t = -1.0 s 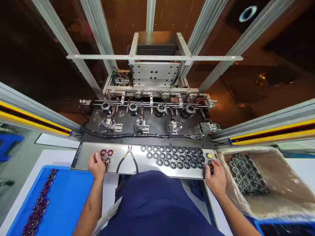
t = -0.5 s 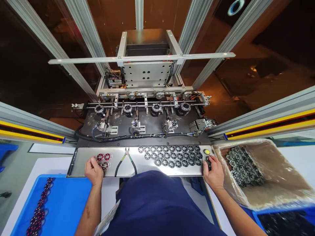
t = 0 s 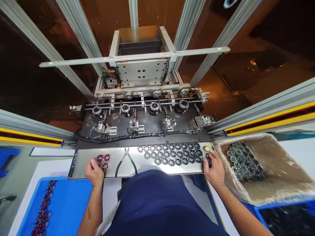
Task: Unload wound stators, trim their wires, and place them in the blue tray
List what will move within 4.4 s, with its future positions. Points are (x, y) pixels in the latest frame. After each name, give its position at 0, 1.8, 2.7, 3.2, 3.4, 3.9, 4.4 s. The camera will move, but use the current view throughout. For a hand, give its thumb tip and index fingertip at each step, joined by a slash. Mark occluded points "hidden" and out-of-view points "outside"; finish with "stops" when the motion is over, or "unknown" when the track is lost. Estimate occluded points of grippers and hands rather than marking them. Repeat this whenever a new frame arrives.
left hand: (93, 160)/(96, 157) (68, 182)/(75, 175) (99, 119)/(98, 110) (102, 122)/(100, 111) (101, 122)/(100, 110) (97, 115)/(94, 107) (127, 116)/(127, 107)
right hand: (204, 159)/(205, 153) (114, 117)/(112, 114) unknown

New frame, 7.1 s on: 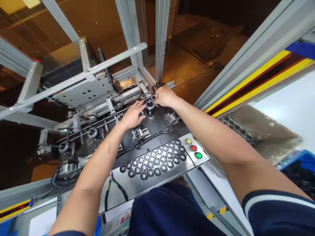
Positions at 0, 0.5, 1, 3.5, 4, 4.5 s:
left hand: (143, 117)/(146, 106) (148, 119)/(152, 105) (147, 119)/(152, 105) unknown

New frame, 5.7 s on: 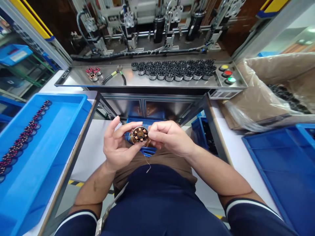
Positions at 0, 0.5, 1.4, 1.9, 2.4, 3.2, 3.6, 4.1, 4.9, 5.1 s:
copper-wound stator: (140, 135) (144, 132) (147, 139) (146, 136) (143, 136) (145, 139) stops
left hand: (146, 142)/(119, 117) (151, 137)/(124, 109) (152, 144)/(130, 107) (145, 141)/(126, 111) (142, 141)/(133, 117) (150, 141)/(142, 128) (147, 141)/(140, 127) stops
right hand: (150, 133)/(157, 141) (149, 150)/(146, 150) (152, 133)/(161, 142) (151, 135)/(156, 133) (148, 129)/(153, 135) (147, 137)/(151, 135) (151, 129)/(151, 133) (149, 127)/(154, 133) (148, 134)/(151, 138) (150, 132)/(153, 139)

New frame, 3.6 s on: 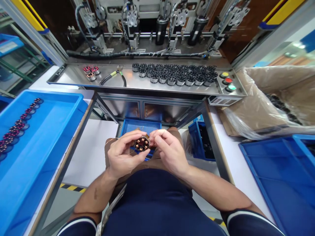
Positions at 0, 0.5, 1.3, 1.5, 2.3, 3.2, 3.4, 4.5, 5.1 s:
copper-wound stator: (142, 144) (143, 144) (142, 144) (143, 145) (140, 146) (149, 149) (150, 149) (149, 138) (149, 146)
left hand: (148, 148)/(143, 134) (150, 150)/(144, 135) (149, 150)/(143, 134) (149, 151)/(145, 135) (147, 151)/(144, 134) (156, 161)/(155, 142) (161, 161)/(155, 137) (144, 142)/(153, 131) (137, 157)/(143, 132)
right hand: (155, 137)/(153, 141) (152, 135)/(157, 142) (151, 144)/(153, 146) (154, 140)/(156, 148) (152, 149)/(152, 157) (156, 162)/(154, 159) (162, 155)/(160, 156) (159, 136)/(159, 144) (159, 142)/(159, 149)

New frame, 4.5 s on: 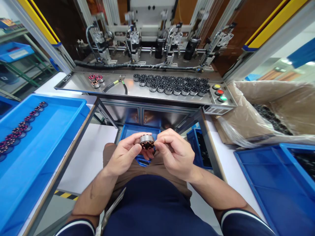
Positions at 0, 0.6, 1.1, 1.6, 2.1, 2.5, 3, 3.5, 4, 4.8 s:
copper-wound stator: (147, 142) (146, 149) (147, 146) (147, 147) (146, 147) (149, 148) (152, 150) (149, 149) (146, 153) (146, 149)
left hand: (141, 146)/(151, 135) (135, 158)/(141, 137) (152, 158)/(143, 141) (150, 154)/(146, 140) (147, 153)/(145, 142) (139, 158)/(141, 140) (148, 154)/(154, 142) (147, 154)/(151, 141) (137, 156)/(137, 142) (139, 136)/(155, 154)
right hand: (155, 141)/(155, 147) (155, 146)/(155, 152) (155, 140)/(157, 151) (151, 138)/(153, 147) (151, 137)/(153, 146) (155, 145)/(156, 149) (158, 157)/(160, 153) (154, 153)/(155, 149) (156, 145)/(154, 153) (155, 144)/(157, 151)

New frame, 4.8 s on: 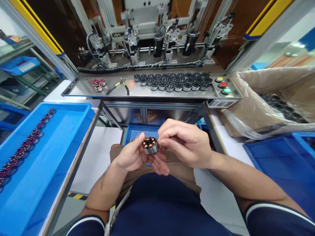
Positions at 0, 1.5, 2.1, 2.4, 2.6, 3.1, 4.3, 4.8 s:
copper-wound stator: (151, 146) (150, 135) (153, 140) (156, 141) (155, 139) (154, 142) (110, 141) (106, 145)
green-and-black wire cutters: (120, 85) (120, 85) (120, 85) (120, 85) (120, 85) (120, 85) (115, 86) (135, 85)
left hand: (143, 133)/(160, 151) (152, 144)/(147, 134) (155, 153)/(145, 126) (156, 149)/(154, 132) (157, 146)/(154, 130) (158, 151)/(154, 134) (114, 145)/(110, 135) (106, 145)/(105, 139)
right hand: (159, 140)/(161, 147) (156, 140)/(160, 151) (159, 142)/(148, 139) (156, 146)/(155, 134) (158, 150)/(158, 136) (161, 137)/(165, 144) (120, 88)/(123, 84) (140, 87)/(137, 85)

